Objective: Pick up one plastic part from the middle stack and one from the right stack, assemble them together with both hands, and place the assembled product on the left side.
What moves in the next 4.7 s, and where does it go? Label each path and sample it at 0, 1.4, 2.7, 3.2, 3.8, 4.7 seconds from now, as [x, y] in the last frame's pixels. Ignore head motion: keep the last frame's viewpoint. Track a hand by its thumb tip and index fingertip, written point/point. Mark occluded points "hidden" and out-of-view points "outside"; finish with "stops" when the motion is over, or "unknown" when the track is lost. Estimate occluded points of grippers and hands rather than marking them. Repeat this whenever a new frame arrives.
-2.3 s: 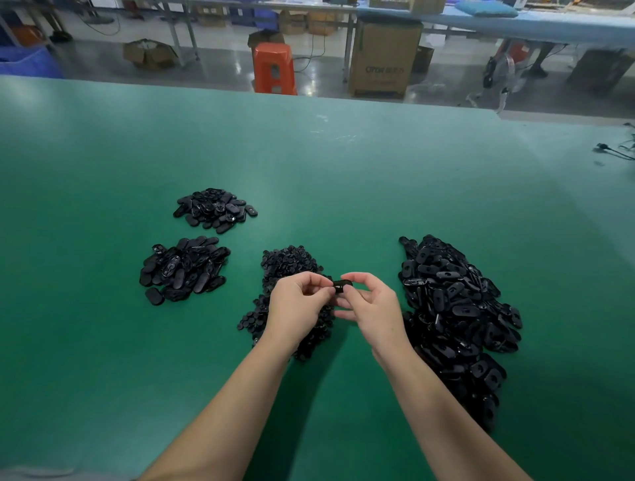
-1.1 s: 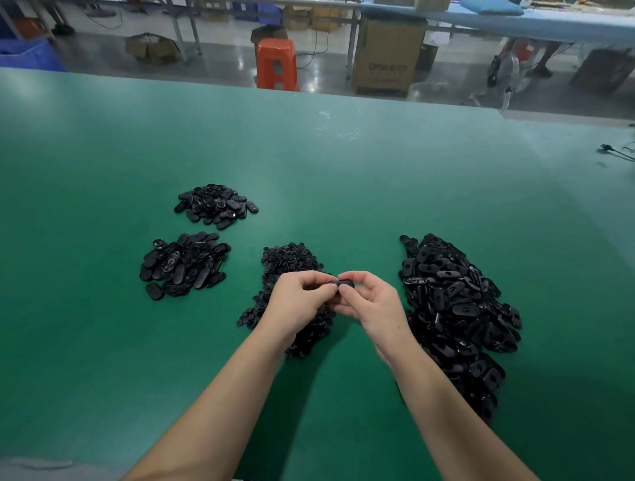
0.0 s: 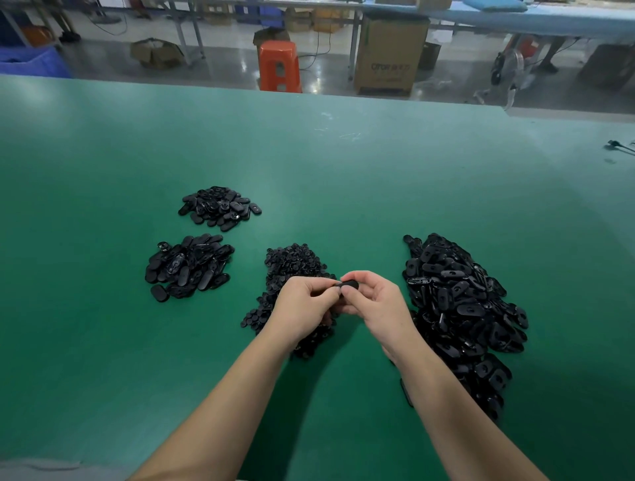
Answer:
black oval plastic shell: [347, 285] [203, 271] hidden hidden hidden hidden
black oval plastic shell: hidden [393, 352] [360, 314] [356, 298] [337, 280] [337, 283]
small black plastic button: hidden hidden [256, 308] [267, 294] [324, 278] [332, 281]
left hand: [337, 289]/[348, 287] [207, 273]/[210, 265] [257, 311]/[254, 309] [265, 297]/[260, 297] [318, 279]/[324, 277] [328, 283]/[329, 282]
right hand: [343, 291]/[340, 284] [387, 328]/[387, 319] [353, 318]/[358, 302] [361, 299]/[352, 289] [348, 281]/[340, 279] [340, 288]/[333, 280]

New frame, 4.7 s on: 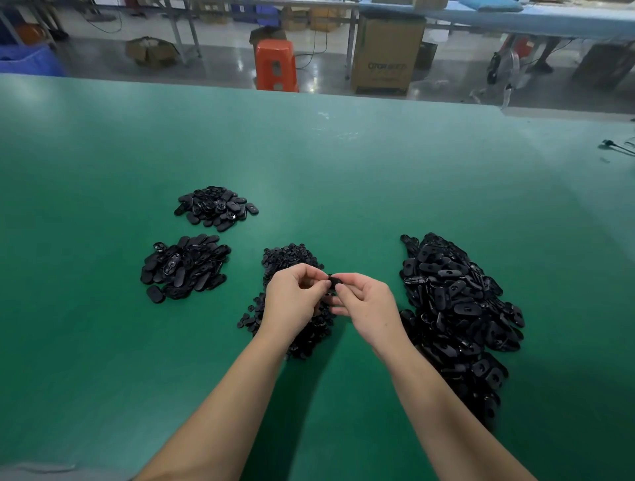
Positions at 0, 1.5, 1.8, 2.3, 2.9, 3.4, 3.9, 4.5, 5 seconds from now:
black oval plastic shell: [334, 283] [340, 286] [341, 287] [335, 287] [335, 287] [285, 275] [169, 270] hidden hidden
black oval plastic shell: hidden hidden hidden hidden hidden hidden [400, 317] [397, 312] [393, 301]
left hand: [326, 283]/[327, 282] [331, 290]/[330, 293] [328, 290]/[331, 293] [326, 292]/[324, 296] [324, 292]/[322, 297] [280, 278]/[282, 279] [176, 268]/[172, 270] [234, 288]/[231, 294] [238, 287]/[236, 297]
right hand: [338, 288]/[330, 280] [336, 293]/[334, 286] [338, 293]/[335, 288] [337, 293]/[330, 289] [333, 293]/[328, 288] [353, 295]/[350, 291] [399, 321]/[398, 303] [389, 311]/[396, 306] [393, 300]/[392, 297]

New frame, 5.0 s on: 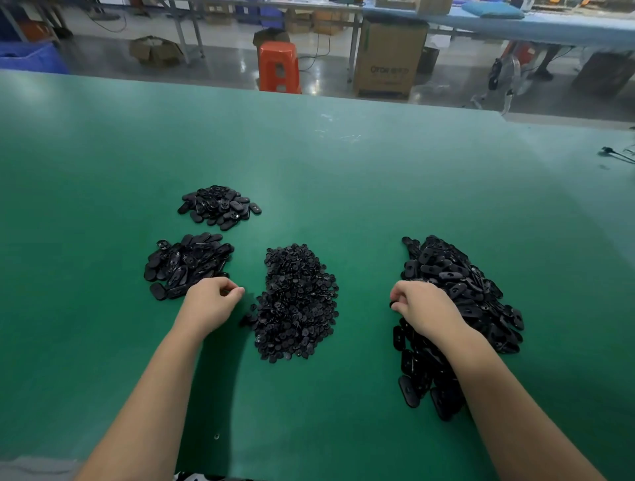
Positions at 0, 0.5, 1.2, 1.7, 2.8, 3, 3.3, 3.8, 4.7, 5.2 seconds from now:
black oval plastic shell: [395, 303] [393, 278] [363, 283] [357, 285] [350, 281] [348, 286] [355, 280] [347, 278] stops
small black plastic button: hidden hidden [249, 317] [251, 316] [330, 278] [334, 278] [338, 280] [341, 280] hidden hidden
left hand: [241, 286]/[239, 296] [248, 296]/[245, 300] [245, 319]/[245, 311] [250, 319]/[240, 317] [326, 284]/[327, 279] [332, 285]/[333, 278] [335, 285]/[337, 281] [336, 285]/[334, 284] [343, 284]/[340, 280] [342, 285]/[346, 284]
right hand: [394, 301]/[394, 298] [393, 274]/[390, 275] [368, 290]/[363, 284] [361, 292]/[356, 287] [349, 281]/[349, 286] [348, 286]/[348, 283] [353, 281]/[356, 278] [355, 279]/[347, 272] [343, 284]/[343, 277] [347, 283]/[345, 277]

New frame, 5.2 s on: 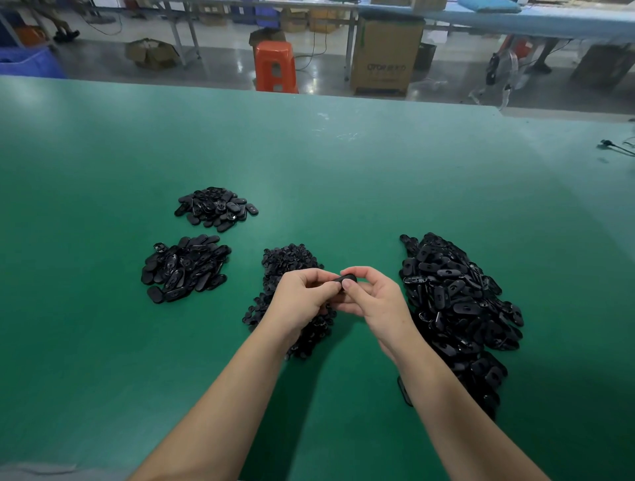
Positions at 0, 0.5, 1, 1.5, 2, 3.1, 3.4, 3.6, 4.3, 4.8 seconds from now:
black oval plastic shell: [345, 280] [345, 280] [345, 277] [319, 275] [180, 268] hidden hidden hidden hidden hidden
black oval plastic shell: hidden hidden hidden hidden [399, 305] [379, 281] [362, 285] [353, 287] [341, 292] [338, 293]
small black plastic button: hidden hidden hidden hidden hidden hidden hidden [254, 318] [273, 299] [278, 293]
left hand: [339, 285]/[343, 284] [338, 287]/[342, 285] [331, 284]/[341, 280] [314, 280]/[314, 282] [184, 271]/[181, 264] [250, 322]/[244, 315] [252, 319]/[247, 314] [252, 321]/[245, 316] [273, 304]/[268, 303] [274, 298]/[278, 294]
right hand: [344, 283]/[342, 277] [343, 283]/[340, 277] [342, 285]/[340, 275] [348, 286]/[342, 274] [397, 302]/[405, 294] [384, 279]/[376, 273] [366, 293]/[363, 281] [354, 296]/[351, 282] [346, 291]/[342, 288] [345, 292]/[340, 288]

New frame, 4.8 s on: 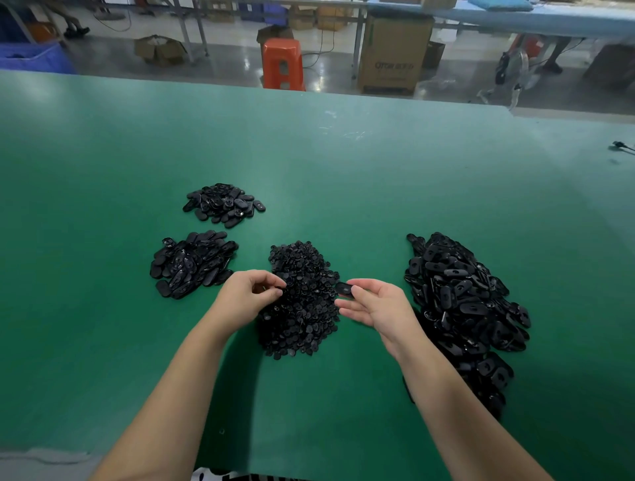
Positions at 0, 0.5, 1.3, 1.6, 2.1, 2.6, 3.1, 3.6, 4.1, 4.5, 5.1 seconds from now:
black oval plastic shell: [345, 290] [338, 278] [339, 278] [339, 279] [338, 282] [343, 285] [342, 287] [333, 291] [186, 265] hidden hidden
black oval plastic shell: [403, 334] [403, 334] [403, 334] [403, 334] [403, 334] [403, 334] [403, 334] [403, 334] [403, 334] [398, 331] [377, 315]
small black plastic button: [285, 289] [318, 272] [334, 276] hidden hidden hidden hidden hidden hidden hidden hidden
left hand: [281, 294]/[285, 290] [311, 274]/[320, 270] [332, 280]/[333, 276] [334, 280]/[335, 280] [339, 286]/[339, 279] [336, 292]/[338, 289] [333, 291]/[332, 290] [324, 294]/[322, 296] [192, 265]/[188, 258] [243, 284]/[247, 284] [258, 298]/[256, 298]
right hand: [352, 290]/[347, 285] [347, 281]/[344, 278] [347, 283]/[344, 276] [345, 285]/[341, 277] [347, 283]/[342, 279] [346, 289]/[341, 283] [339, 292]/[336, 284] [345, 293]/[336, 287] [396, 316]/[397, 305] [392, 326]/[399, 309] [363, 312]/[374, 298]

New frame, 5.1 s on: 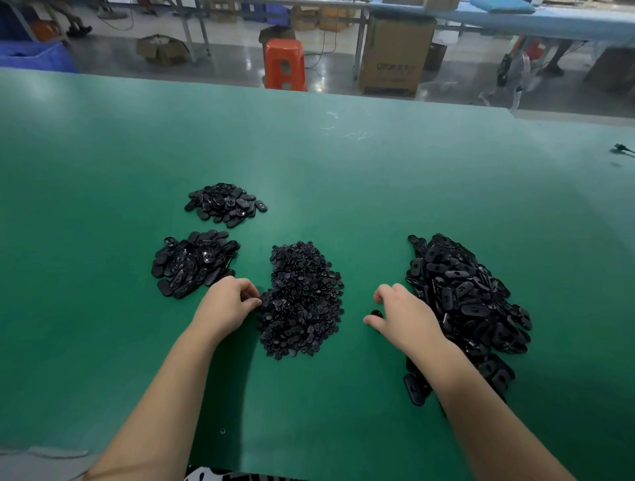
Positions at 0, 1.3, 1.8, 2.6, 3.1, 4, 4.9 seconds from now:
black oval plastic shell: [378, 316] [355, 276] [359, 277] [367, 272] [356, 278] [352, 279] [356, 286]
small black plastic button: [262, 300] [344, 277] [343, 269] [355, 275] [351, 276] hidden hidden
left hand: [259, 298]/[257, 298] [344, 285]/[344, 272] [340, 274]/[341, 272] [351, 277]/[354, 274] [347, 275]/[347, 275] [350, 281]/[345, 271] [345, 288]/[348, 294]
right hand: [364, 314]/[376, 299] [359, 277]/[361, 265] [353, 283]/[352, 281] [361, 278]/[366, 265] [363, 278]/[354, 275] [359, 282]/[353, 278] [355, 286]/[349, 284]

